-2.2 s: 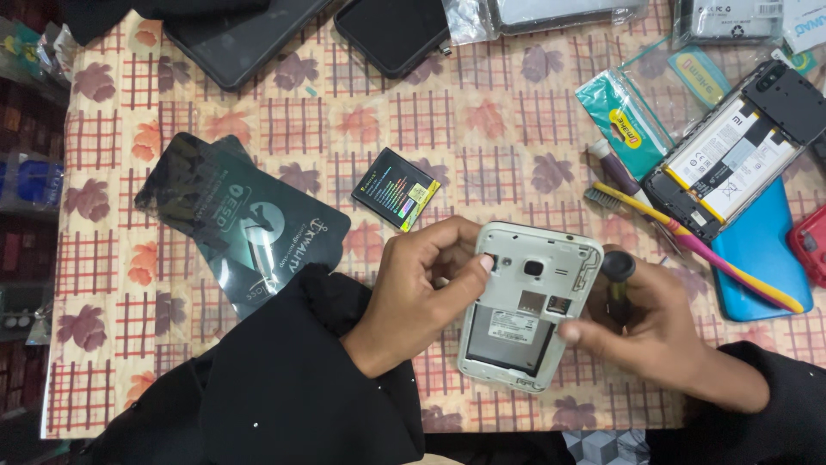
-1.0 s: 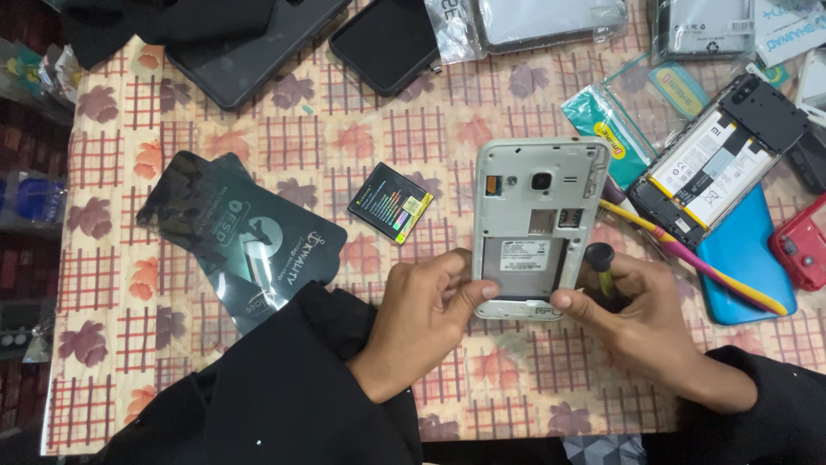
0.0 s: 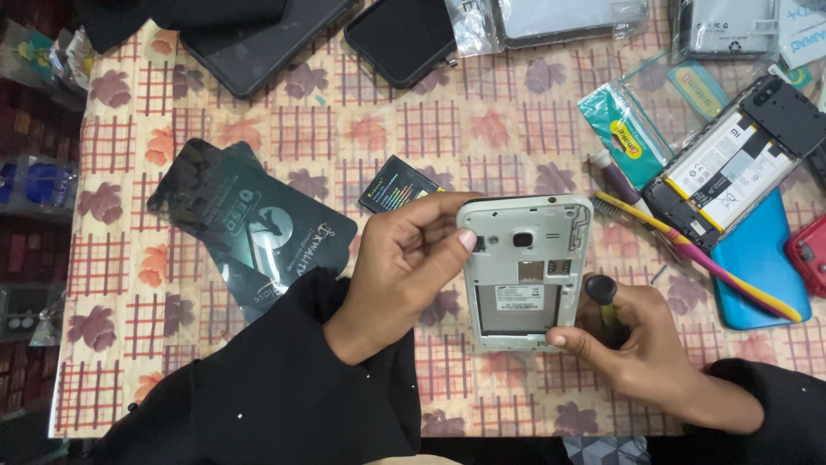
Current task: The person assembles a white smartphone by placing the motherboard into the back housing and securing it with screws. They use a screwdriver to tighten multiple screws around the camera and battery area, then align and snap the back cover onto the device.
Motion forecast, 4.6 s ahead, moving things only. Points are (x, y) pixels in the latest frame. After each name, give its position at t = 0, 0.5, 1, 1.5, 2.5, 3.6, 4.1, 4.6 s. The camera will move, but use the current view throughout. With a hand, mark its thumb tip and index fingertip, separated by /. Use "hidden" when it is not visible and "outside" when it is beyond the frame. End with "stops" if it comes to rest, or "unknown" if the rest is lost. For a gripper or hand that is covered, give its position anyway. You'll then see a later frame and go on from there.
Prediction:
white smartphone body: (524, 274) (519, 278) (523, 297) (531, 330) (523, 367) (522, 385) (525, 383) (532, 365)
yellow screwdriver with black cap: (605, 307) (606, 314) (611, 295) (638, 280) (615, 305) (605, 331) (604, 305) (609, 289)
left hand: (470, 237)/(490, 207) (472, 254)/(485, 227) (487, 268)/(504, 220) (498, 293)/(529, 249) (517, 330)/(534, 258) (521, 350)/(506, 342) (533, 346)/(534, 333) (533, 347)/(528, 334)
right hand: (553, 336)/(574, 334) (551, 341)/(558, 320) (581, 331)/(567, 286) (590, 309)/(584, 275) (584, 337)/(564, 307) (593, 361)/(575, 333) (576, 331)/(567, 324) (580, 310)/(569, 305)

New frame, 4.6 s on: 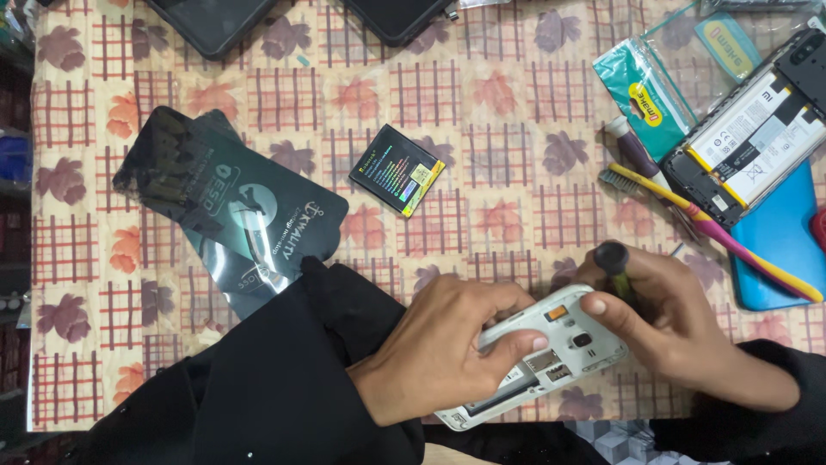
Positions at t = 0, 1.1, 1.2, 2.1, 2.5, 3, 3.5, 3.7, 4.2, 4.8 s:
white smartphone body: (536, 358) (511, 359) (515, 387) (554, 261) (545, 246) (559, 262) (575, 286) (586, 307) (605, 243) (587, 214)
yellow screwdriver with black cap: (619, 276) (718, 327) (696, 359) (729, 263) (684, 258) (700, 255) (755, 273) (767, 299) (766, 241) (742, 208)
phone display panel with copper backing: hidden hidden hidden (556, 285) (547, 269) (563, 276) (578, 272) (585, 269) (602, 264) (584, 230)
left hand: (540, 344)/(533, 328) (527, 277)/(516, 318) (541, 307)/(526, 339) (525, 295)/(532, 254) (517, 277)/(520, 240) (523, 291)/(534, 254) (518, 319)/(533, 299) (534, 337)/(565, 292) (531, 321)/(522, 216) (515, 277)/(502, 181)
right hand: (587, 299)/(575, 292) (624, 335)/(619, 299) (627, 356)/(612, 328) (639, 248)/(631, 241) (625, 279)/(630, 259) (608, 260)/(612, 241) (660, 275)/(670, 253) (659, 291)/(678, 271) (704, 210)/(701, 206) (672, 201)/(669, 191)

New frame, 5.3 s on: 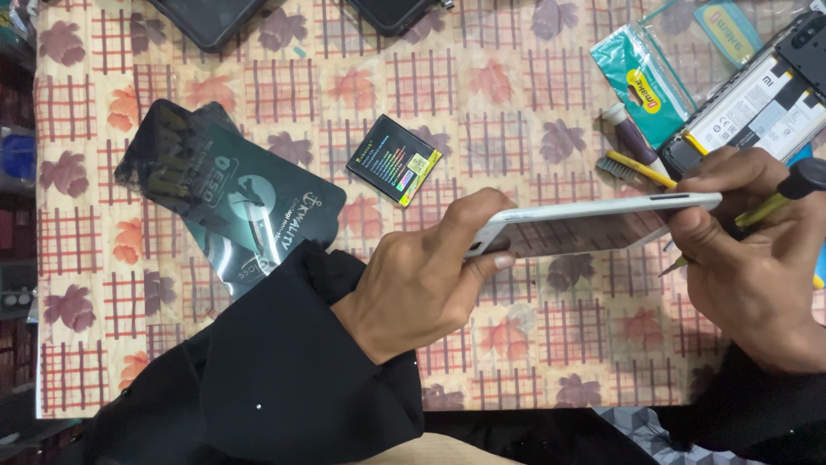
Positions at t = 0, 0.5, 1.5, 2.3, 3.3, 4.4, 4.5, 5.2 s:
white smartphone body: (594, 213) (570, 170) (578, 182) (612, 237) (567, 298) (516, 341) (520, 331) (521, 294)
yellow screwdriver with black cap: (761, 211) (702, 207) (697, 194) (790, 230) (756, 326) (677, 379) (683, 353) (665, 282)
phone display panel with copper backing: (587, 232) (570, 175) (578, 199) hidden hidden hidden hidden hidden
left hand: (500, 259)/(498, 199) (474, 201)/(452, 136) (493, 247)/(470, 192) (503, 265)/(494, 232) (520, 277)/(552, 228) (518, 293)/(509, 306) (524, 284)/(525, 292) (497, 252)/(488, 274)
right hand: (674, 203)/(690, 199) (624, 226)/(655, 227) (627, 206)/(633, 182) (686, 239)/(734, 208) (677, 288)/(695, 285) (610, 339)/(617, 335) (627, 330)/(620, 317) (608, 243)/(627, 231)

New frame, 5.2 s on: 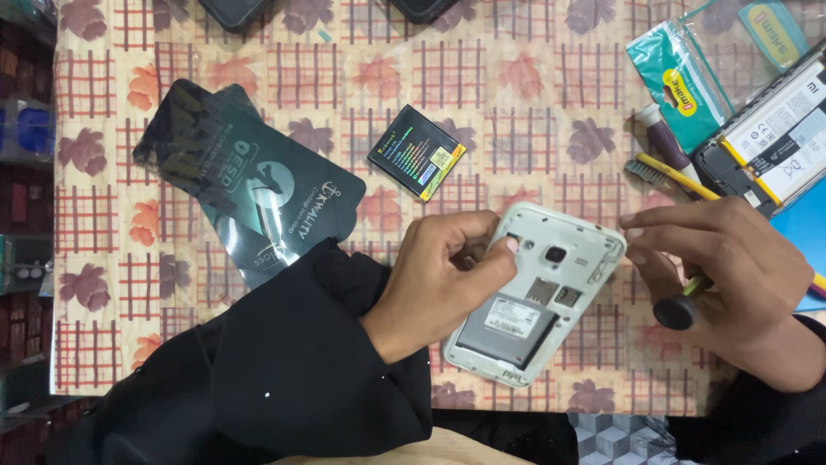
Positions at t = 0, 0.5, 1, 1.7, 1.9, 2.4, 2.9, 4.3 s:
white smartphone body: (536, 294) (557, 321) (566, 319) (560, 318) (552, 314) (579, 315) (600, 321) (597, 330)
yellow screwdriver with black cap: (690, 292) (728, 339) (738, 313) (738, 303) (714, 297) (725, 280) (731, 268) (731, 281)
phone display panel with copper backing: hidden hidden (554, 262) (533, 258) (528, 257) (533, 285) (533, 300) (516, 327)
left hand: (513, 250)/(503, 272) (536, 287)/(533, 298) (519, 282)/(589, 245) (506, 260)/(593, 228) (505, 258)/(593, 232) (492, 252)/(580, 236) (491, 256)/(574, 218) (533, 296)/(559, 258)
right hand: (631, 247)/(654, 236) (632, 327)/(637, 262) (639, 293)/(647, 248) (618, 311)/(637, 251) (619, 306)/(634, 249) (652, 285)/(655, 238) (669, 274)/(663, 229) (661, 279)/(655, 247)

